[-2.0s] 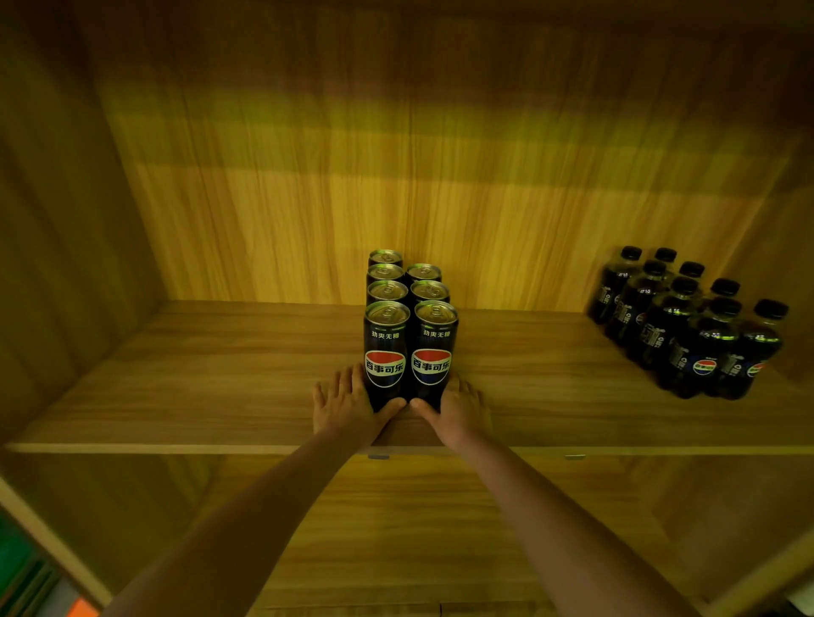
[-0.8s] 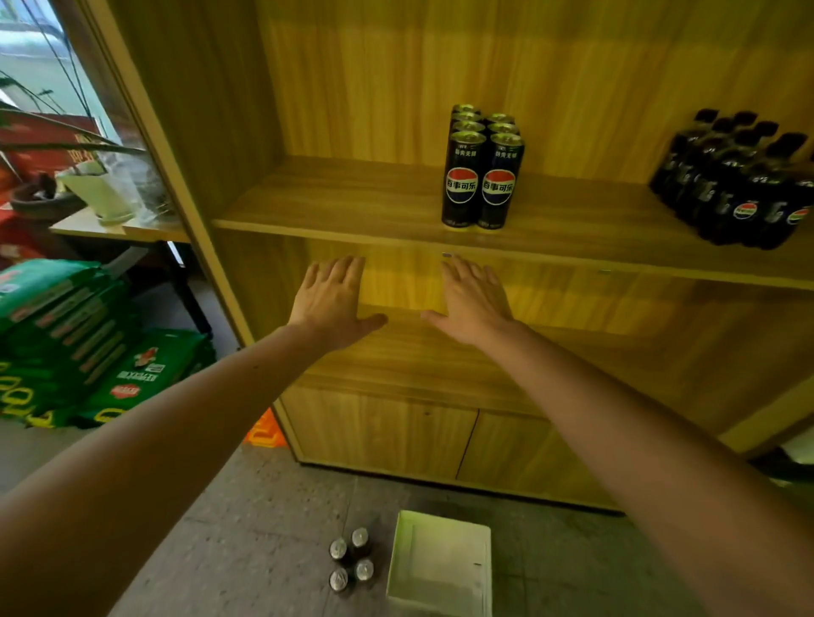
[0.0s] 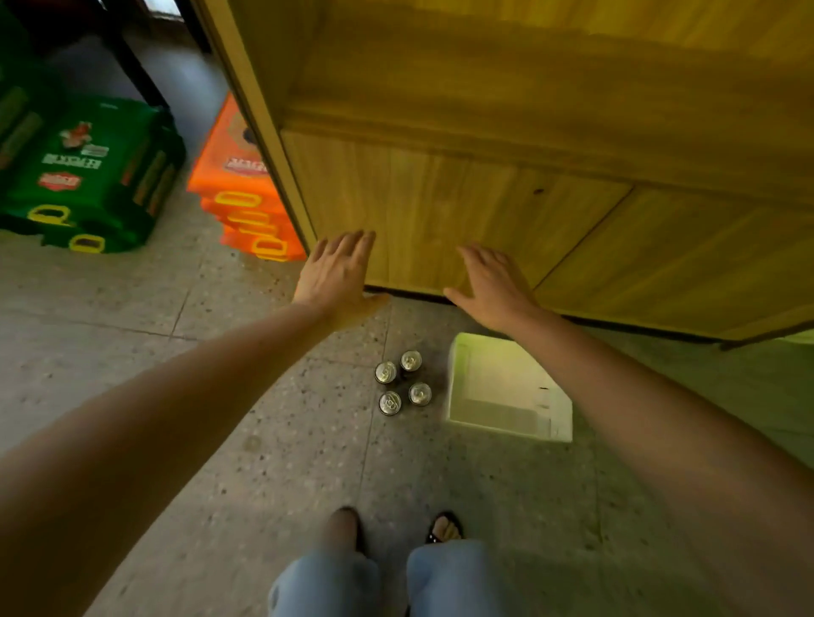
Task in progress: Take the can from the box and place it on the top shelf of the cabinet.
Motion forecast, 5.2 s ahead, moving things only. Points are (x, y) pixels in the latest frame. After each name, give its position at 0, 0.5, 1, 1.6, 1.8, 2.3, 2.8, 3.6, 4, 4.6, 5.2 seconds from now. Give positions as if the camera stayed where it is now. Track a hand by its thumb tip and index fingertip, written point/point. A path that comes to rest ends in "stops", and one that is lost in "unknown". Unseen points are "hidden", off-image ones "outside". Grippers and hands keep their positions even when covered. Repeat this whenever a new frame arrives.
black Pepsi can: (388, 375) (388, 375) (387, 372) (387, 322) (406, 261) hidden hidden hidden hidden outside outside
black Pepsi can: (411, 365) (411, 365) (408, 362) (431, 323) (467, 261) hidden hidden hidden hidden outside outside
left hand: (389, 291)/(371, 223) (380, 385)/(379, 342) (393, 385)/(384, 359) (396, 320)/(384, 293) (423, 257)/(406, 225) unknown
right hand: (444, 285)/(460, 241) (418, 371)/(418, 342) (401, 375)/(406, 347) (422, 315)/(432, 298) (452, 254)/(467, 230) unknown

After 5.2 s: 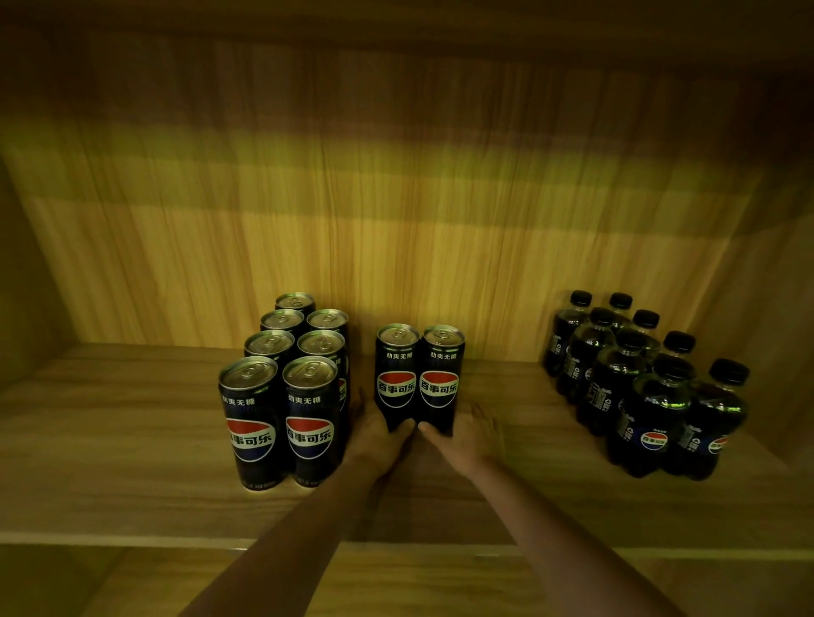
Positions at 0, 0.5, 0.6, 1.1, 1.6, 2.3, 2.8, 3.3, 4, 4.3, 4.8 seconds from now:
left hand: (412, 419)/(374, 381) (407, 456)/(379, 381) (383, 460)/(364, 382) outside/(25, 479) outside outside outside outside outside outside outside
right hand: (418, 419)/(453, 398) (427, 398)/(454, 356) (407, 397)/(436, 347) (113, 588)/(178, 457) outside outside outside outside outside outside outside

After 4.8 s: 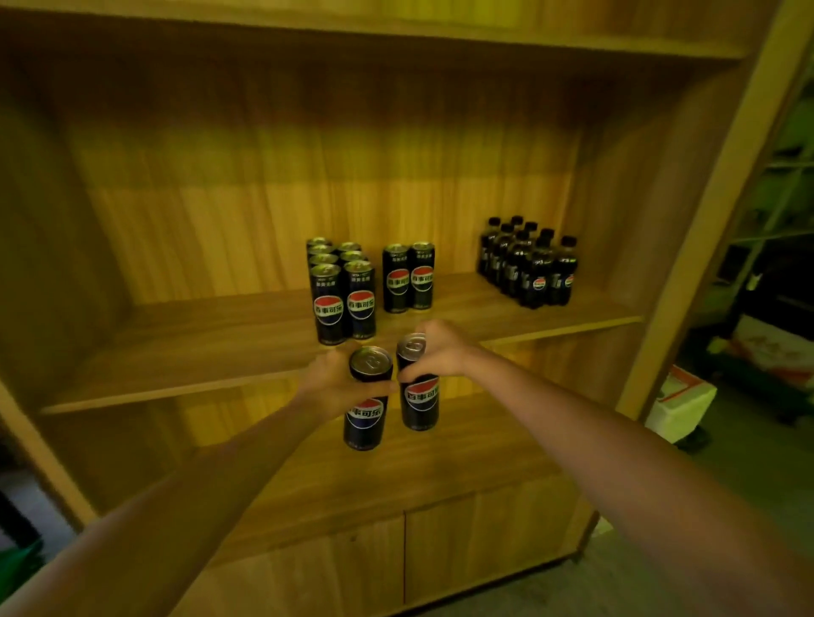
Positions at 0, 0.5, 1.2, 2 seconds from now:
black Pepsi can: (368, 398) (445, 266) (433, 253) (420, 263)
black Pepsi can: (418, 383) (465, 274) (449, 264) (437, 275)
left hand: (400, 387)/(377, 356) (427, 287)/(405, 275) (429, 289)/(394, 269) (414, 322)/(384, 312)
right hand: (394, 382)/(406, 355) (433, 295)/(432, 277) (433, 289)/(439, 260) (425, 310)/(435, 310)

